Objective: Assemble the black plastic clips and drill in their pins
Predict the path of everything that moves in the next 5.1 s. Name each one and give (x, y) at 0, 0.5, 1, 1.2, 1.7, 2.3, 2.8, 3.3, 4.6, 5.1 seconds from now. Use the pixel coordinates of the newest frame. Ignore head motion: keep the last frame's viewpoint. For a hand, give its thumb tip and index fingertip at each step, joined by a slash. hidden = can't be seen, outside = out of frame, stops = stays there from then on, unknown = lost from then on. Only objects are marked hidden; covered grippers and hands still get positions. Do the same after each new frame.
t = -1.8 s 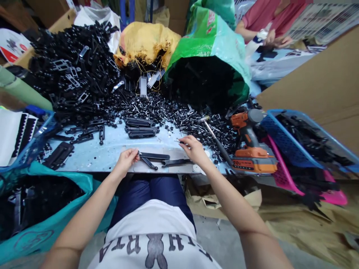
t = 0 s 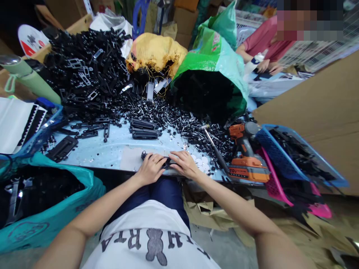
black plastic clip body: (156, 158) (156, 157) (161, 161) (170, 187) (148, 155) (139, 143) stops
black plastic clip body: hidden hidden hidden hidden hidden (147, 90) (176, 157) (164, 150) (156, 158) (153, 157)
long black plastic strip: (171, 164) (183, 166) (172, 166) (181, 198) (162, 159) hidden hidden hidden hidden hidden
small black plastic link: hidden hidden hidden hidden hidden hidden (139, 141) (156, 148) hidden hidden
left hand: (163, 168)/(164, 161) (150, 164)/(148, 167) (163, 162)/(156, 157) (165, 183)/(158, 180) (159, 169)/(157, 154) unknown
right hand: (170, 163)/(165, 154) (145, 159)/(141, 152) (173, 168)/(184, 167) (189, 195)/(188, 183) (149, 133)/(148, 129) (147, 99)/(151, 95) (172, 152)/(178, 142) (164, 154)/(160, 142) (193, 111)/(196, 108) (215, 117)/(216, 119)

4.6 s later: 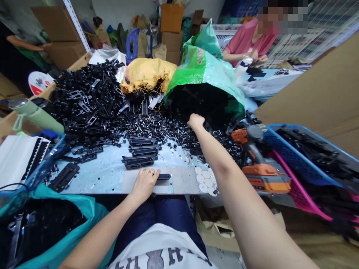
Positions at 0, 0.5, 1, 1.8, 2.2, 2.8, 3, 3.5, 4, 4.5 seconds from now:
black plastic clip body: (157, 177) (154, 178) (150, 179) (147, 180) (160, 176) stops
long black plastic strip: hidden (206, 116) (182, 188) (174, 185) (181, 187) (181, 187) (181, 187) (181, 187) (181, 187) (178, 183)
left hand: (151, 177)/(159, 171) (155, 171)/(157, 164) (169, 176)/(170, 164) (168, 190)/(163, 177) (173, 145)/(175, 147) (142, 172)/(143, 172) (146, 173)/(146, 174) (146, 171)/(146, 172) (149, 175)/(149, 168) (172, 185)/(171, 173)
right hand: (190, 123)/(192, 120) (212, 128)/(213, 130) (181, 195)/(178, 188) (174, 187)/(177, 180) (188, 168)/(188, 164) (184, 164)/(182, 163) (177, 172)/(176, 172) (173, 176)/(172, 178) (175, 181)/(170, 175) (175, 186)/(171, 175)

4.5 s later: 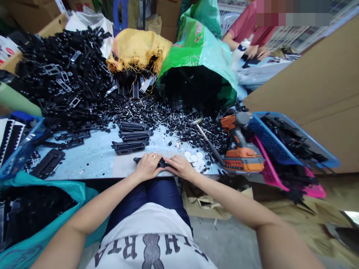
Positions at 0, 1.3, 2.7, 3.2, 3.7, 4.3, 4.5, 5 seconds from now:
black plastic clip body: (149, 161) (147, 161) (127, 154) (121, 151) stops
black plastic clip body: hidden hidden hidden (133, 90) (137, 96) (164, 140) (158, 143) (164, 159)
long black plastic strip: (168, 165) (175, 172) hidden hidden hidden hidden hidden hidden
small black plastic link: hidden hidden hidden hidden (111, 90) (124, 121) (147, 146) (154, 150)
left hand: (163, 168)/(162, 157) (145, 168)/(143, 166) (135, 157)/(135, 142) (119, 126)/(113, 121) (116, 93)/(112, 96) (129, 120)/(129, 117) (144, 149)/(149, 142) (151, 156)/(154, 145)
right hand: (166, 169)/(162, 158) (147, 172)/(142, 161) (127, 136)/(127, 131) (130, 99)/(134, 94) (139, 102)/(140, 100) (156, 144)/(161, 139) (154, 148)/(156, 139) (159, 153)/(154, 140)

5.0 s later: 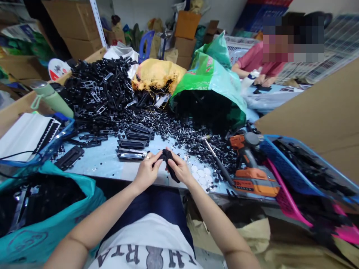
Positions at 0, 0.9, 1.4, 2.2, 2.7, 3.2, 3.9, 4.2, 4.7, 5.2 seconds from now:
black plastic clip body: (171, 165) (157, 156) (162, 170) (161, 166) (156, 167) (156, 168) (157, 167) (164, 169) stops
long black plastic strip: hidden hidden hidden (202, 108) (178, 177) (178, 174) (178, 171) (185, 174) stops
small black plastic link: (163, 156) hidden hidden hidden hidden hidden hidden (156, 177) stops
left hand: (159, 160)/(162, 152) (151, 160)/(152, 151) (157, 173)/(163, 164) (158, 169)/(163, 164) (166, 173)/(169, 165) (170, 185)/(168, 166) (173, 181)/(169, 169) (178, 152)/(179, 153) (144, 163)/(147, 163) (149, 167)/(154, 163)
right hand: (166, 159)/(163, 147) (155, 161)/(153, 148) (218, 123)/(222, 120) (200, 123)/(202, 109) (176, 184)/(180, 180) (175, 182)/(180, 179) (178, 178)/(183, 175) (186, 150)/(183, 148) (177, 155)/(175, 153) (175, 168)/(173, 167)

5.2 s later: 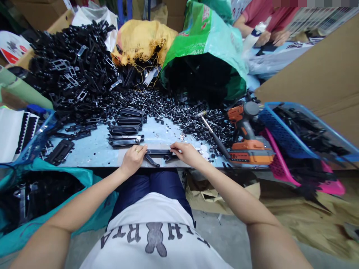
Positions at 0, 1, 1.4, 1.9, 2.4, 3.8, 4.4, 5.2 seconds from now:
black plastic clip body: (159, 152) (158, 154) (158, 154) (155, 151) (156, 152) (127, 158) (129, 158) (129, 158)
long black plastic strip: (176, 158) (187, 156) (181, 157) (186, 152) (181, 159) hidden hidden hidden
left hand: (145, 152)/(149, 147) (172, 163)/(170, 151) (170, 164)/(169, 153) (156, 159)/(152, 161) (147, 159)/(146, 162) (136, 165)/(134, 150) (139, 164)/(134, 146) (144, 124)/(135, 115)
right hand: (172, 150)/(170, 150) (173, 162)/(171, 149) (175, 162)/(169, 152) (160, 156)/(155, 147) (144, 156)/(141, 148) (128, 120)/(129, 116) (125, 125)/(128, 119) (253, 124)/(269, 120)

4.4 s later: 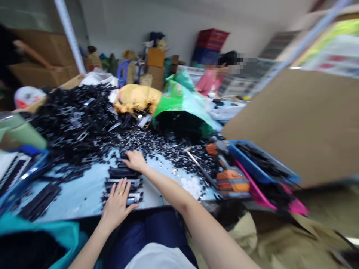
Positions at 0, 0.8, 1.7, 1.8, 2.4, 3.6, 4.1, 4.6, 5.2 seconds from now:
orange and grey cordless drill: (226, 169) (230, 167) (214, 155) (202, 151) (137, 137) (122, 161) (113, 175) (139, 157) (160, 142)
left hand: (137, 204)/(131, 183) (141, 161)/(131, 152) (147, 165)/(139, 155) (149, 166)/(140, 155) (150, 169)/(142, 157) (143, 187)/(136, 172) (142, 187)/(134, 171) (139, 183)/(132, 170) (134, 162)/(133, 154)
right hand: (123, 162)/(125, 156) (226, 159)/(235, 156) (196, 149)/(198, 145) (185, 147)/(185, 141) (131, 147)/(132, 145) (118, 174)/(118, 171) (105, 193)/(105, 188) unknown

